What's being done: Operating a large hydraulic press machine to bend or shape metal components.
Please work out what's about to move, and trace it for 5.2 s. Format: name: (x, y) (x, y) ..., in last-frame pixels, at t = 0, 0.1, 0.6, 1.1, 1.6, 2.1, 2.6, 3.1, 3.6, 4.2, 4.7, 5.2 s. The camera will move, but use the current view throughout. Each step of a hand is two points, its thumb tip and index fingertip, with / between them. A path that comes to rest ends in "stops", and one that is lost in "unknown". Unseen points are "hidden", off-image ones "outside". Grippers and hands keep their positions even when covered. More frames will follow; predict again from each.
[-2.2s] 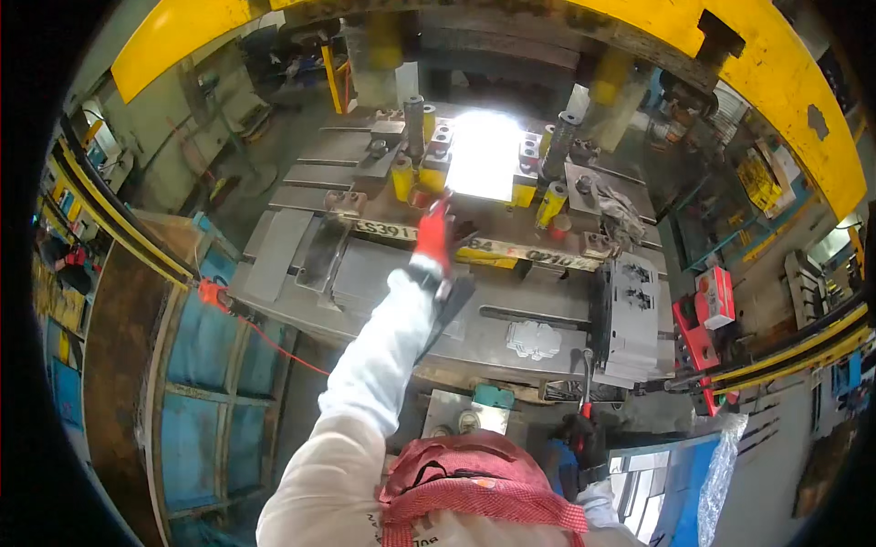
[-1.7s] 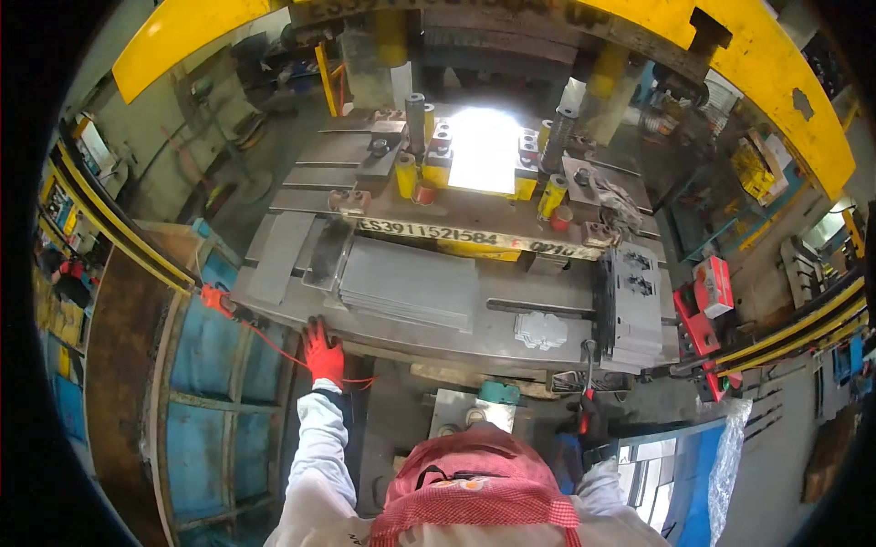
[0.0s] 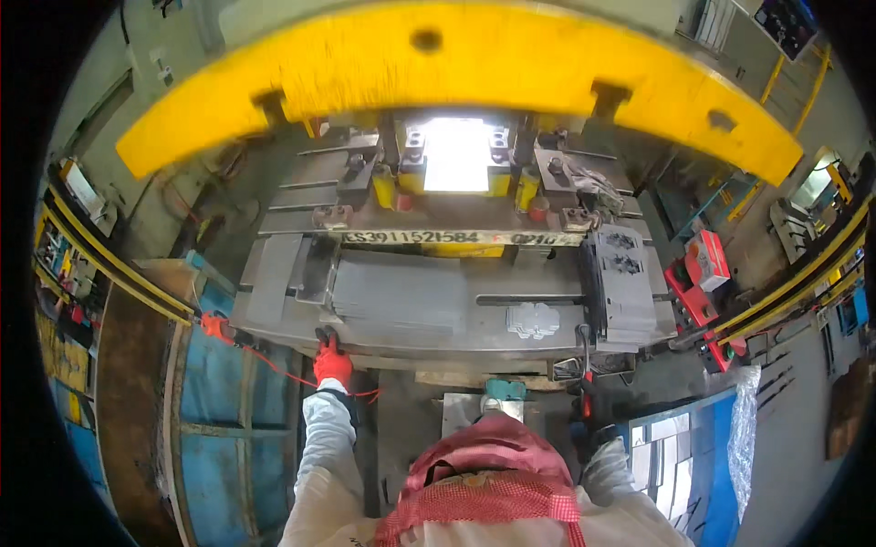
red-handled magnetic pickup tool: (587, 371) (587, 371) (587, 293) (513, 183) (568, 352) (503, 312) (507, 201) (504, 187) (567, 297) (577, 369) stops
rectangular metal sheet: (456, 156) (456, 156) (456, 156) (456, 156) (453, 158) (449, 289) (464, 183) (457, 172) (456, 171) (457, 169) (456, 169) (457, 202)
small stamped metal piece: hidden hidden hidden (469, 133) (529, 321) stops
left hand: (343, 353)/(332, 332) (342, 353)/(333, 334) (344, 356)/(331, 334) (413, 287)/(393, 260) (456, 187)/(456, 190) (401, 234)/(419, 222) (385, 205)/(417, 209) (432, 216)/(453, 210) (435, 213)/(455, 209) stops
right hand: (583, 382)/(580, 384) (583, 383)/(580, 383) (585, 322)/(589, 296) (516, 201)/(507, 187) (575, 370)/(570, 355) (546, 346)/(529, 304) (522, 220)/(510, 209) (512, 184)/(500, 184) (567, 320)/(569, 296) (573, 378)/(575, 369) (575, 377)/(573, 373) (573, 378)/(575, 365)

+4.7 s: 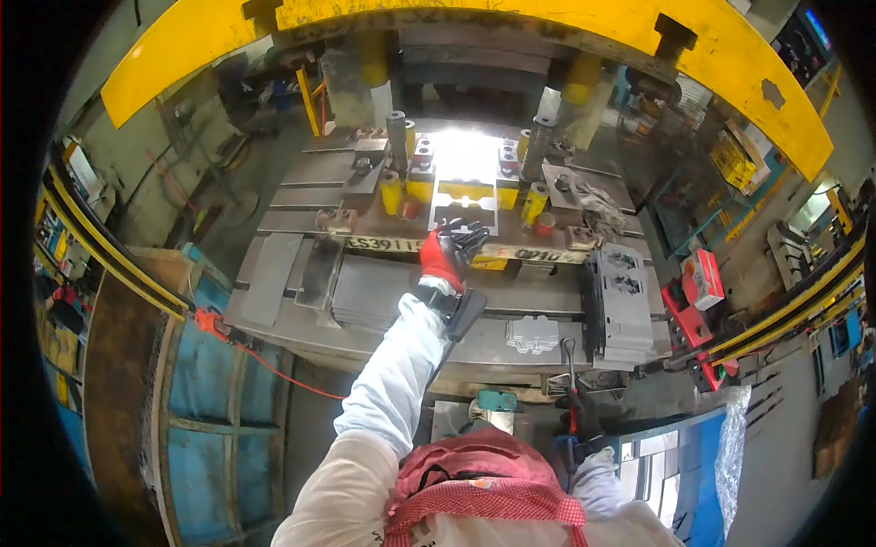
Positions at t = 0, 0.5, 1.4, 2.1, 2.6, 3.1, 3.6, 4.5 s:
red-handled magnetic pickup tool: (572, 384) (572, 385) (542, 249) (571, 341) (566, 355) (497, 298) (527, 363) (516, 270)
rectangular metal sheet: (465, 181) (464, 213) (466, 186) (470, 190) (190, 370) hidden hidden hidden
rectangular metal sheet: (375, 287) (375, 287) (375, 287) (375, 287) (375, 287) (375, 287) (438, 263) (469, 180)
small stamped metal piece: hidden hidden hidden (541, 291) (531, 335) stops
left hand: (440, 220)/(461, 219) (446, 224)/(463, 221) (440, 221)/(461, 220) (440, 226)/(440, 216) (209, 435)/(205, 418) (332, 375)/(341, 357) (440, 333)/(436, 306) (444, 221)/(455, 222)
right hand: (570, 393)/(568, 389) (568, 393)/(571, 381) (545, 286)/(547, 255) (574, 380)/(574, 347) (568, 392)/(564, 367) (509, 322)/(500, 310) (551, 404)/(534, 363) (533, 295)/(521, 282)

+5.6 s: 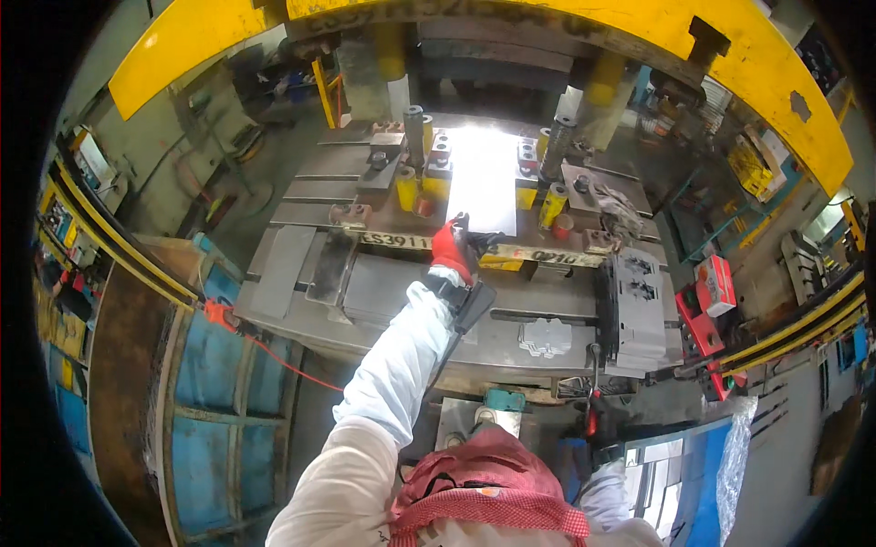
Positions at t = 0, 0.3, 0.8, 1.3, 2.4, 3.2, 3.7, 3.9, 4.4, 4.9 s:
red-handled magnetic pickup tool: (594, 391) (594, 389) (594, 389) (592, 390) (525, 182) (575, 366) (591, 372) (594, 376) (589, 383) (590, 384)
rectangular metal sheet: (483, 181) (483, 180) (484, 179) (488, 226) (482, 182) (481, 186) (483, 164) stops
left hand: (461, 219)/(465, 216) (460, 214)/(470, 212) (460, 214)/(472, 209) (480, 240)/(473, 236) (454, 218)/(463, 220) (450, 222)/(463, 223) (456, 189)/(465, 184) (460, 187)/(469, 183) (332, 320)/(307, 309) (348, 352)/(333, 329)
right hand: (593, 400)/(587, 401) (593, 399)/(587, 398) (594, 398)/(587, 397) (591, 397)/(586, 395) (521, 190)/(515, 187) (575, 396)/(574, 382) (587, 401)/(584, 392) stops

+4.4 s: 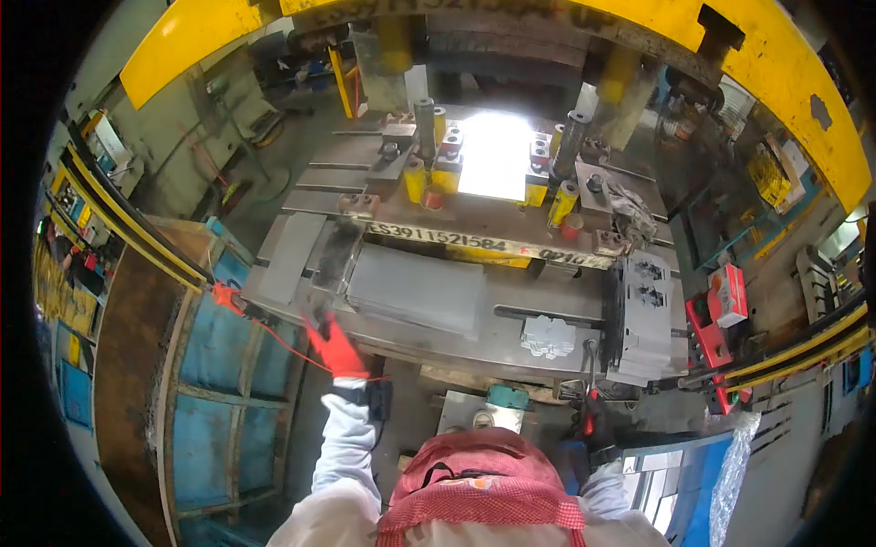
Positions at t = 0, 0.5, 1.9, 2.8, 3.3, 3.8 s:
red-handled magnetic pickup tool: (590, 387) (590, 389) (589, 387) (584, 272) (572, 212) (585, 368)
small stamped metal piece: hidden hidden hidden hidden (522, 140) (548, 336)
left hand: (334, 308)/(311, 296) (352, 340)/(339, 316) (347, 339)/(335, 312) (343, 337)/(334, 316) (439, 265)/(442, 240) (483, 212)/(479, 203)
right hand: (589, 400)/(581, 403) (587, 402)/(583, 398) (588, 395)/(585, 397) (585, 302)/(583, 280) (579, 239)/(570, 226) (585, 391)/(582, 379)

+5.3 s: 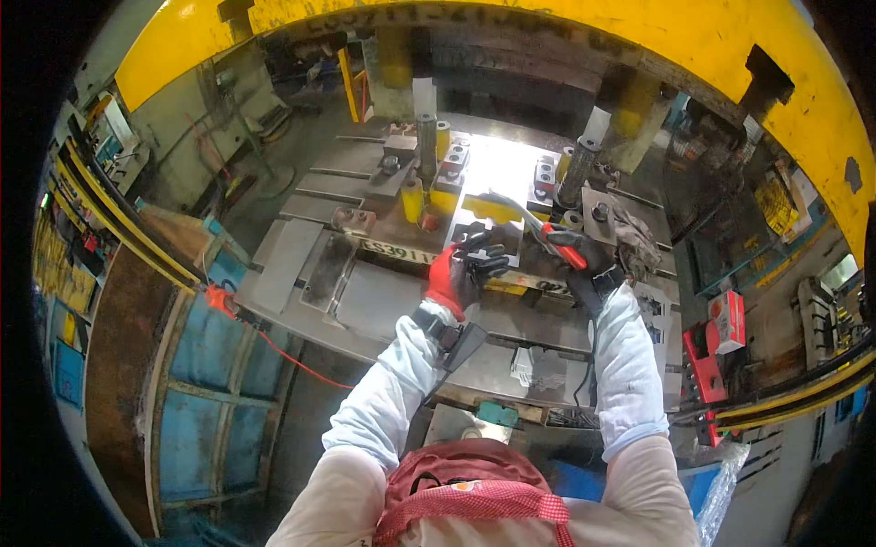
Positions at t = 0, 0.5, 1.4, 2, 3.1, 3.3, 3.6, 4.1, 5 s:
red-handled magnetic pickup tool: (537, 227) (591, 381) (581, 426) (581, 426) (549, 252) (532, 209) (583, 325) (569, 409) (500, 378)
rectangular metal sheet: (493, 201) (492, 201) (493, 198) (490, 230) (492, 200) (489, 201) (432, 283) (121, 355) hidden
rectangular metal sheet: (383, 299) (383, 299) (383, 299) (383, 299) (383, 299) (383, 299) (383, 299) (383, 299) (404, 319)
small stamped metal piece: hidden hidden hidden hidden hidden hidden (544, 243) (538, 365) (539, 368)
left hand: (461, 236)/(487, 232) (464, 234)/(486, 232) (471, 231)/(489, 230) (464, 233)/(488, 231) (465, 232)/(486, 231) (464, 235)/(487, 230) (396, 330)/(403, 306) (140, 401)/(144, 381) (415, 364)/(420, 344)
right hand: (548, 233)/(536, 229) (579, 403)/(591, 379) (579, 436)/(574, 435) (578, 437)/(576, 429) (550, 273)/(547, 255) (527, 211)/(523, 202) (586, 350)/(575, 338) (575, 426)/(568, 427) (512, 408)/(508, 378)

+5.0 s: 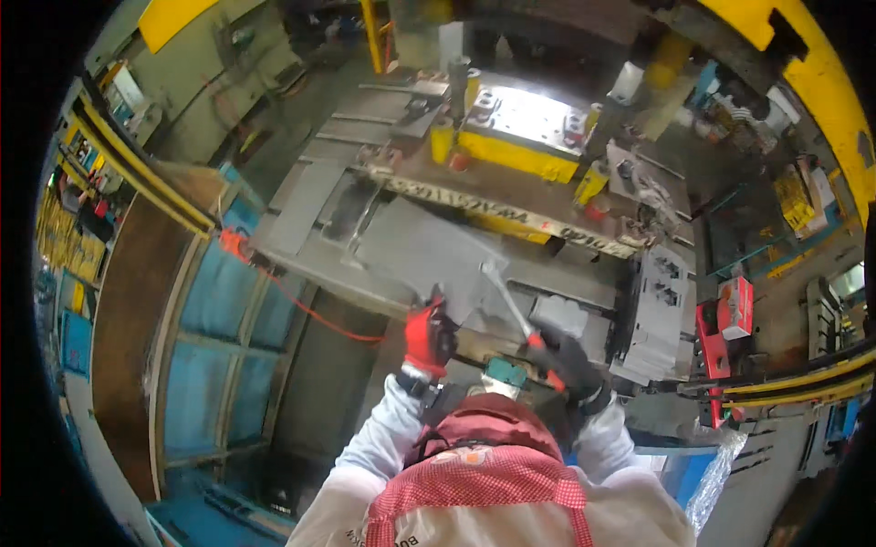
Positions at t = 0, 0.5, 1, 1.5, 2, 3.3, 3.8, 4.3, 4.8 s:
red-handled magnetic pickup tool: (521, 321) (561, 317) (570, 253) (566, 235) (563, 234) (589, 381) stops
rectangular metal sheet: (427, 257) (520, 159) (531, 152) (527, 144) (522, 145) (524, 145) (523, 144) (519, 182) (521, 145)
left hand: (436, 303)/(442, 283) (480, 210)/(494, 199) (502, 179)/(499, 188) (495, 169)/(494, 168) (494, 182)/(498, 181) (489, 165)/(501, 175) (490, 168)/(502, 172) (506, 189)/(501, 188) (488, 168)/(502, 168)
right hand: (533, 354)/(529, 323) (568, 353)/(563, 321) (576, 275)/(567, 261) (574, 258)/(559, 249) (575, 251)/(561, 247) (587, 391)/(582, 387) (587, 389)/(580, 388) (586, 389)/(580, 387) (585, 398)/(592, 383)

